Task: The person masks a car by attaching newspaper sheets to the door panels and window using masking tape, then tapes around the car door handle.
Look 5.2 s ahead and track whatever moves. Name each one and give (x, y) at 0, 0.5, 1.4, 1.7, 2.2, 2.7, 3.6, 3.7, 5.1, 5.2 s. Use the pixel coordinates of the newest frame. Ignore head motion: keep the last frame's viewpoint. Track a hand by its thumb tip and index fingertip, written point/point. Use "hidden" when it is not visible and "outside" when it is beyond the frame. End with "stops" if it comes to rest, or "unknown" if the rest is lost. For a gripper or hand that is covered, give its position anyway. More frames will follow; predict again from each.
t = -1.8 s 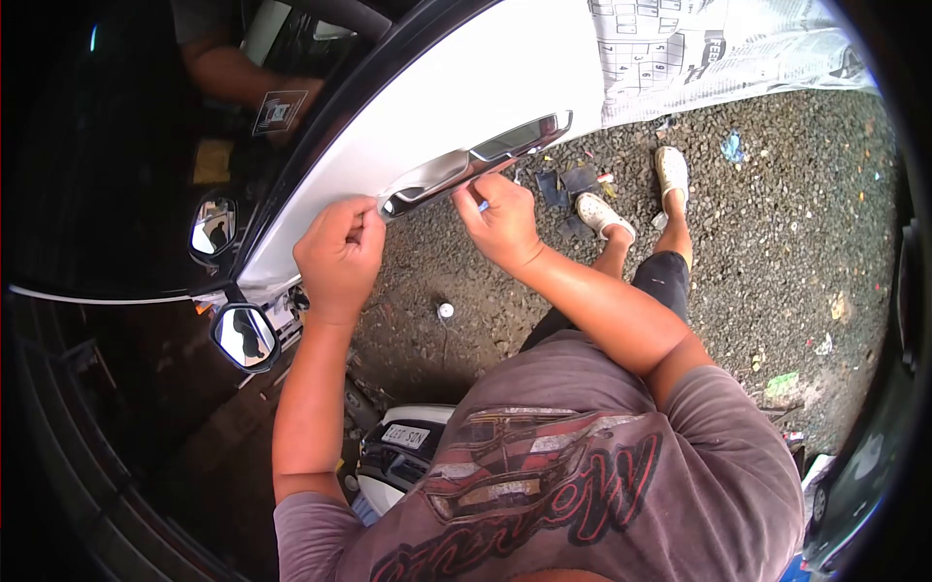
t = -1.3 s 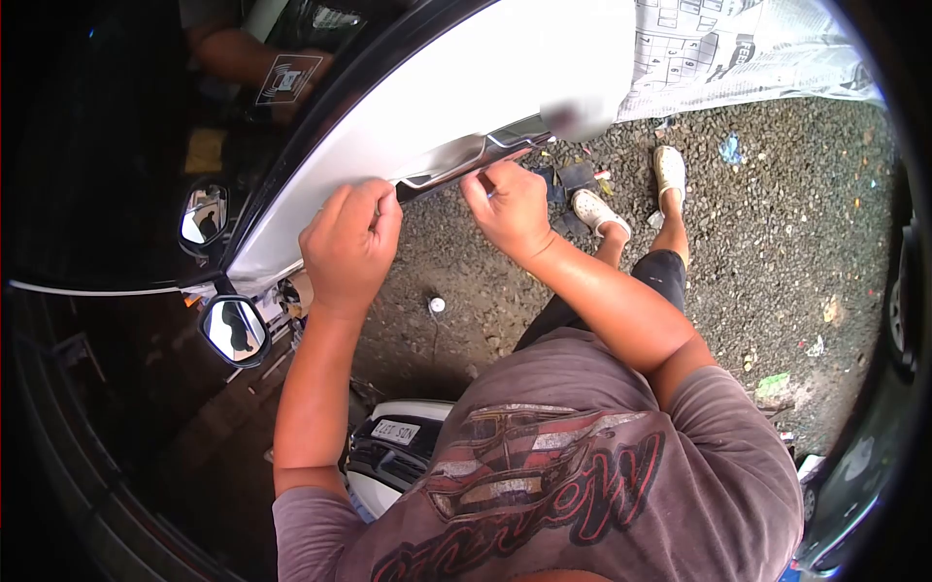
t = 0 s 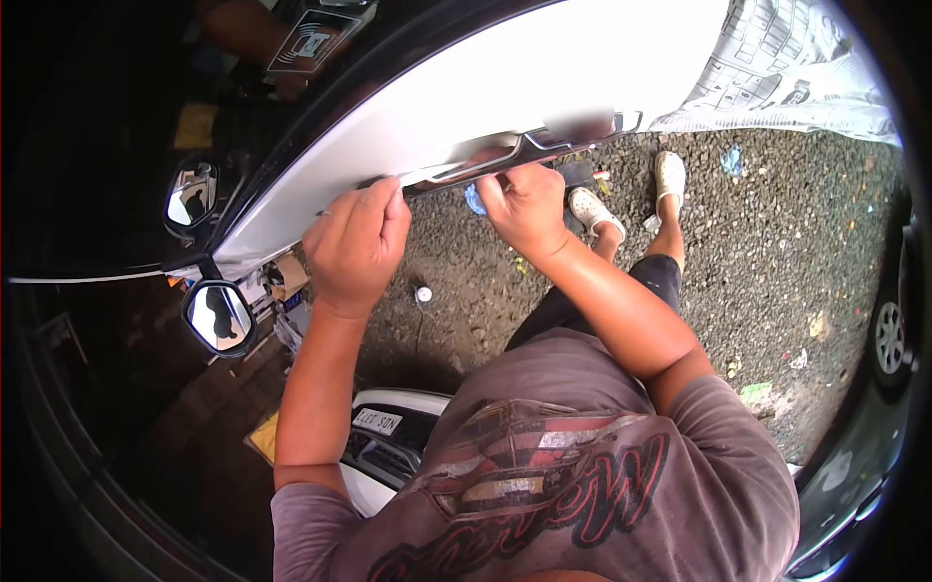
left hand: (384, 190)/(388, 181) (389, 183)/(394, 178) (386, 186)/(393, 178) (386, 190)/(395, 180) (392, 194)/(398, 184) (402, 206)/(405, 194) (435, 249)/(426, 223) (434, 227)/(449, 212) (418, 183)/(456, 179) (417, 184)/(454, 180)
right hand: (486, 175)/(478, 163) (480, 175)/(477, 168) (480, 190)/(472, 171) (466, 199)/(462, 173) (469, 195)/(459, 175) (440, 197)/(438, 193) (459, 256)/(451, 182) (463, 234)/(451, 160) (655, 261)/(635, 210) (681, 257)/(658, 203)

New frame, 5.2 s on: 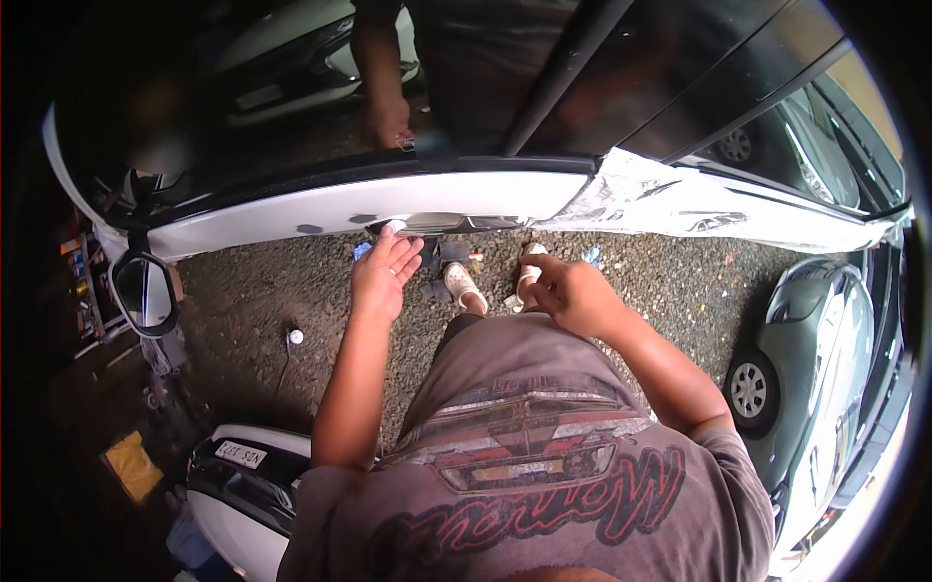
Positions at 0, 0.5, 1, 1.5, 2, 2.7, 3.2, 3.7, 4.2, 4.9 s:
roll of masking tape with yellow core: hidden hidden hidden hidden (457, 388) (472, 389) (463, 387) (487, 376) (533, 358) (581, 338)
strip of white masking tape: hidden hidden hidden hidden hidden (430, 373) (430, 360) (453, 339) (443, 368) (369, 359)
left hand: (387, 228)/(404, 233) (479, 248)/(459, 228) (511, 275)/(498, 258) (399, 337)/(385, 320) (419, 363)/(409, 342) (392, 370)/(390, 370) (407, 353)/(407, 350) (425, 326)/(423, 322) (402, 381)/(396, 379) (334, 369)/(323, 367)
right hand: (537, 290)/(528, 264) (641, 289)/(631, 244) unknown

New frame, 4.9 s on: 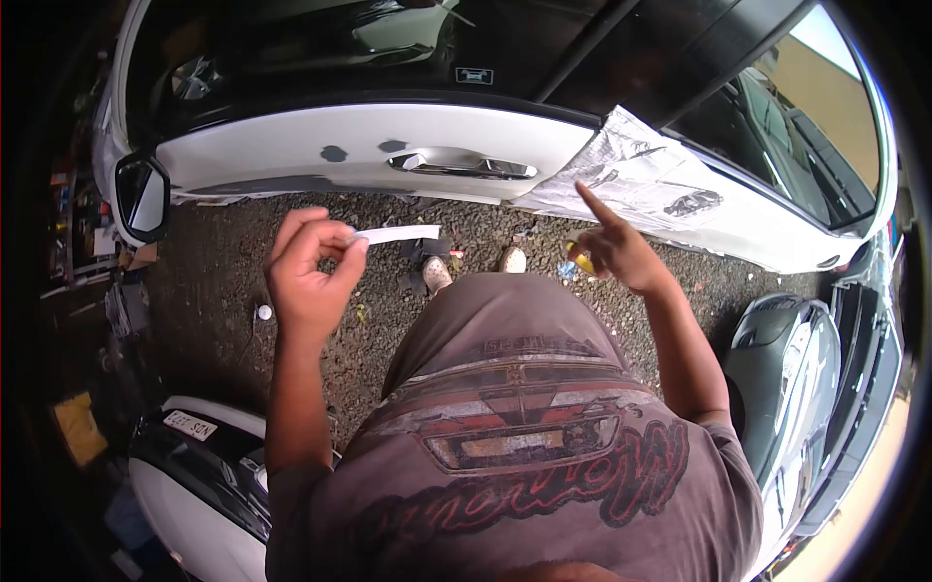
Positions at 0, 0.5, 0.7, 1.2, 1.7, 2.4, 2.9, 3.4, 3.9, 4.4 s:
roll of masking tape with yellow core: (585, 259) (556, 191) (554, 191) (529, 222) hidden hidden hidden hidden hidden (482, 202)
strip of white masking tape: (396, 233) (470, 214) (479, 214) (468, 230) (464, 221) (463, 190) (455, 190) (464, 165) (469, 164) (476, 171)
left hand: (355, 241)/(346, 233) (447, 209)/(442, 207) (453, 203)/(448, 202) (404, 212)/(393, 195) (436, 208)/(434, 212) (437, 182)/(441, 174) (446, 191)/(450, 184) (472, 164)/(469, 163) (470, 162)/(469, 159) (474, 161)/(474, 155)
right hand: (585, 234)/(574, 207) (508, 252)/(508, 218) (503, 239)/(511, 219) (501, 258)/(505, 251) (472, 232)/(462, 227) (469, 202)/(468, 213) (472, 185)/(471, 199) (473, 184)/(473, 196) (481, 182)/(478, 195) (484, 190)/(475, 195)

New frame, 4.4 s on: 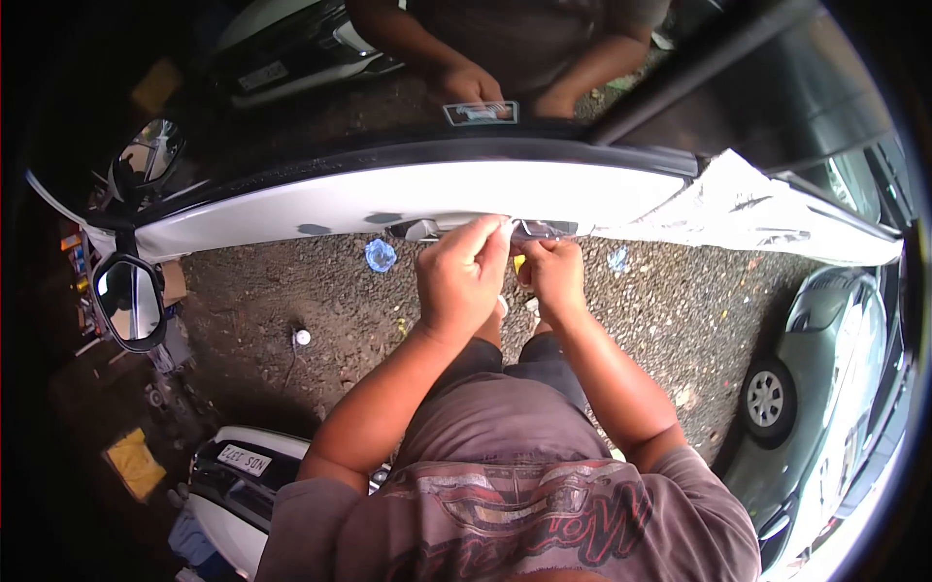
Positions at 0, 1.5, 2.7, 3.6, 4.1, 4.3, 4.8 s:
roll of masking tape with yellow core: (521, 268) hidden hidden (534, 281) (594, 315) (615, 319) (625, 317)
strip of white masking tape: (508, 228) (507, 228) (526, 231) stops
left hand: (503, 230)/(502, 219) (505, 225)/(502, 220) (525, 249)/(527, 231) (516, 258)/(535, 227) (500, 249)/(507, 238) (502, 231)/(507, 231) (495, 221)/(507, 228)
right hand: (522, 244)/(510, 249) (518, 245)/(508, 239) (520, 249)/(511, 245) (537, 253)/(523, 250) (595, 291)/(582, 280) (617, 295)/(604, 283) (625, 293)/(608, 283)

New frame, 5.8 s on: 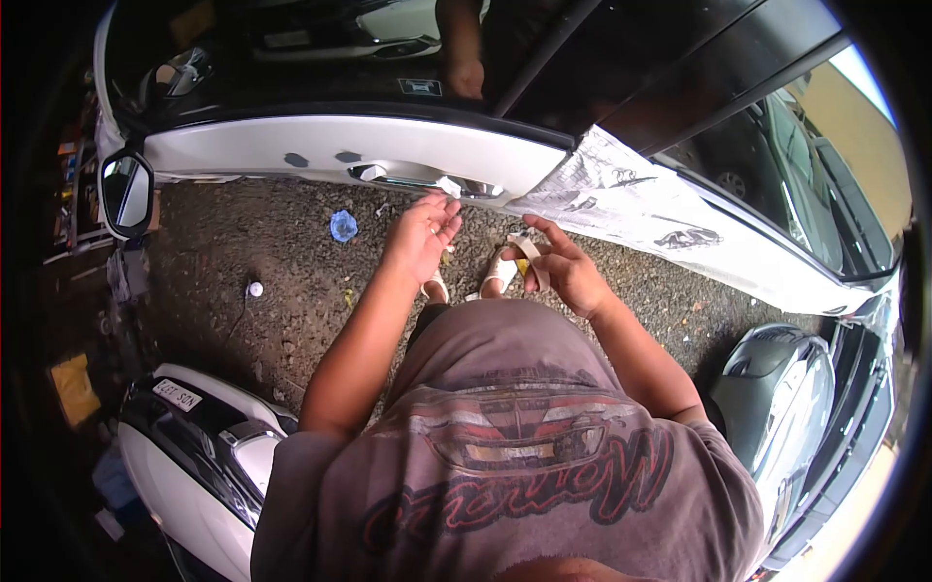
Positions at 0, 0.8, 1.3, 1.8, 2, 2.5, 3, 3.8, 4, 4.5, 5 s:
roll of masking tape with yellow core: (530, 263) (488, 255) hidden hidden hidden (510, 221) hidden hidden hidden hidden hidden
left hand: (437, 200)/(446, 192) (444, 251)/(438, 247) (422, 255)/(418, 254) (446, 258)/(444, 259) (443, 253)/(442, 254) (436, 181)/(432, 183) (431, 175)/(428, 175) (434, 173)/(429, 178) (436, 173)/(429, 179) (439, 191)/(438, 177) (446, 199)/(449, 180)
right hand: (538, 264)/(525, 220) (490, 267)/(477, 244) (481, 261)/(484, 267) (508, 269)/(511, 277) (515, 267)/(510, 270) (503, 232)/(500, 184) (493, 203)/(484, 194) (498, 206)/(483, 192) (499, 208)/(483, 192) (503, 214)/(484, 185) (482, 236)/(485, 183)

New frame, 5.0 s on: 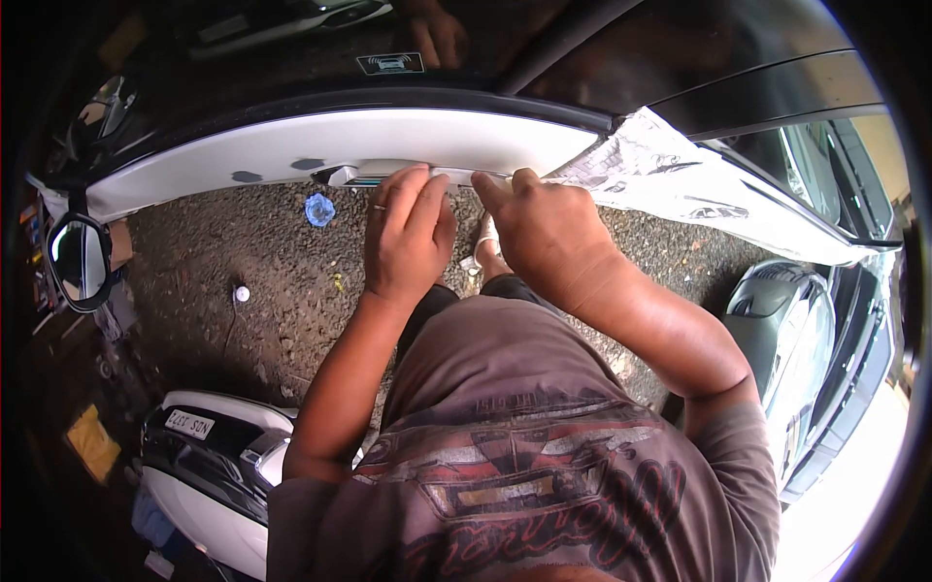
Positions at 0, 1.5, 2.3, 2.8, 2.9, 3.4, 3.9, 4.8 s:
left hand: (442, 201)/(444, 177) (443, 212)/(463, 172) (444, 216)/(459, 170) (442, 216)/(456, 173) (442, 217)/(457, 173) (443, 211)/(447, 169) (449, 216)/(459, 175) (452, 209)/(458, 172)
right hand: (495, 243)/(490, 175) (536, 242)/(529, 183) (538, 250)/(533, 198) (539, 243)/(533, 188) (542, 242)/(534, 186) (533, 246)/(535, 185) (534, 249)/(534, 184) (535, 247)/(536, 192)

